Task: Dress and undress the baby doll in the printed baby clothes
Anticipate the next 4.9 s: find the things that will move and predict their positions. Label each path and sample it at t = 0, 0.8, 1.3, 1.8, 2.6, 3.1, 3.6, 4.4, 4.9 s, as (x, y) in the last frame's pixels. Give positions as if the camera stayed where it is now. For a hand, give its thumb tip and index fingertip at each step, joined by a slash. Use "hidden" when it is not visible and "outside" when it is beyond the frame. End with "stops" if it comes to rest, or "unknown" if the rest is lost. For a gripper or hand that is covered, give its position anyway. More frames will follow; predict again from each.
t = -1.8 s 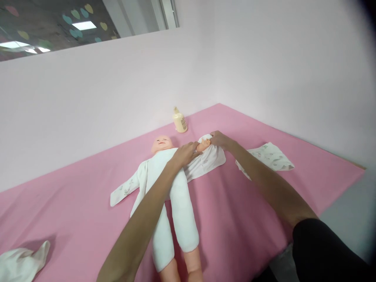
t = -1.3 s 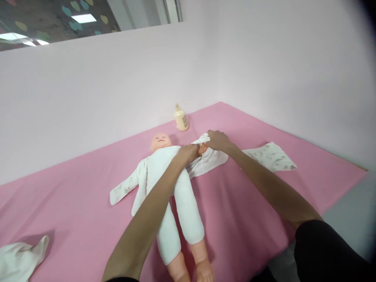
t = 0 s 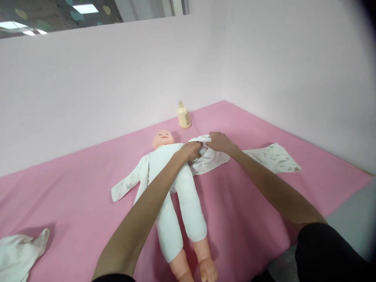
baby doll: (174, 179) (175, 180) (172, 187) stops
printed long-sleeved baby shirt: (204, 159) (196, 157) (191, 159) (173, 164) (171, 166) (173, 169) (167, 168) (165, 171) (172, 173)
left hand: (198, 155)/(201, 151) (185, 157)/(183, 151) (149, 192)/(144, 186) (145, 191)/(141, 199) (153, 150)/(149, 152) (164, 144)/(164, 144) (150, 182)/(144, 184) (154, 158)/(154, 162) (161, 154)/(159, 158)
right hand: (208, 144)/(210, 142) (202, 149)/(205, 145) (203, 163)/(205, 160) (169, 170)/(169, 170) (172, 146)/(173, 144) (166, 143)/(166, 147) (161, 183)/(168, 171) (168, 182)/(165, 187) (162, 149)/(168, 148)

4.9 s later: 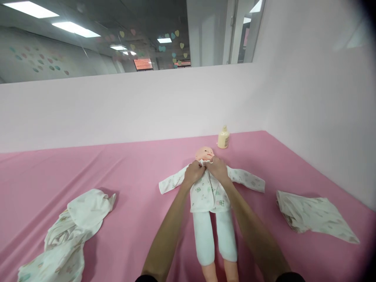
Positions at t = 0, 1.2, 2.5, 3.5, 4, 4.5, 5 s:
left hand: (205, 167)/(202, 170) (201, 165)/(203, 165) (202, 164)/(203, 163) stops
right hand: (206, 163)/(209, 163) (208, 165)/(211, 165) (213, 163)/(213, 166) (210, 165)/(209, 168) (207, 162)/(207, 165) (204, 162)/(206, 163) (202, 161)/(205, 162)

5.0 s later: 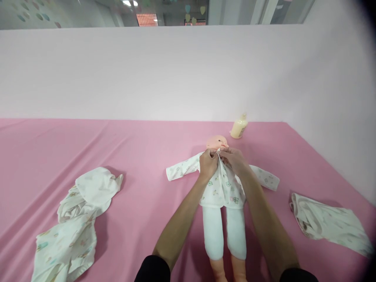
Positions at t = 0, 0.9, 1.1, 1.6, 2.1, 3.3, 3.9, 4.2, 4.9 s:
right hand: (217, 152)/(219, 154) (219, 154)/(220, 154) (222, 153)/(221, 153) (221, 153)/(220, 154) (221, 153)/(221, 153) (222, 151)/(223, 152) (221, 159)/(228, 163) (224, 159)/(229, 162) (222, 153)/(222, 155)

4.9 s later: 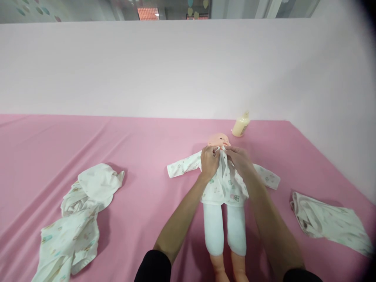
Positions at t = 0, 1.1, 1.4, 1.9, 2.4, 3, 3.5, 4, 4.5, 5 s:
right hand: (224, 151)/(224, 153) (223, 152)/(220, 156) (222, 153)/(220, 157) (224, 154)/(218, 155) (224, 155)/(217, 153) (223, 157)/(216, 152) (227, 159)/(216, 152) (228, 159)/(223, 152) (225, 153)/(221, 148) (228, 155)/(220, 150)

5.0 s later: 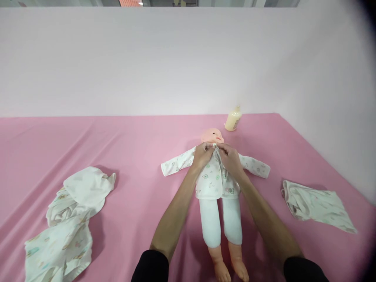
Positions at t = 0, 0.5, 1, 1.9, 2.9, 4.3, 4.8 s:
left hand: (216, 146)/(215, 147) (224, 156)/(216, 156) (225, 159)/(217, 157) (214, 152)/(216, 153) (208, 151)/(210, 152) (215, 155)/(218, 161) (216, 153)/(219, 159)
right hand: (221, 150)/(214, 145) (225, 154)/(224, 160) (228, 158)/(226, 159) (230, 155)/(235, 161) (228, 153)/(231, 158) (226, 155)/(222, 160) (223, 150)/(222, 150)

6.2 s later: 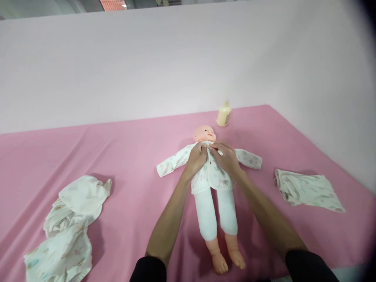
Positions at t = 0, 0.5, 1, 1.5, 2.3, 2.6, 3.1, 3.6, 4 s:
printed long-sleeved baby shirt: (211, 166) (211, 168) (212, 161) (214, 165) (214, 166) (214, 165) (215, 161) (214, 159) (212, 157)
left hand: (206, 146)/(207, 152) (206, 150)/(207, 154) (209, 171)/(209, 169) (215, 164)/(210, 172) (213, 162)/(209, 171) (210, 163)/(210, 170) (211, 167)/(211, 170) (201, 164)/(203, 163) (190, 159)/(193, 154)
right hand: (211, 147)/(208, 148) (211, 160)/(212, 152) (217, 168)/(212, 160) (217, 163)/(214, 158) (214, 163)/(214, 164) (216, 164)/(214, 165) (220, 161)/(216, 163) (222, 160)/(215, 159) (223, 160)/(216, 159)

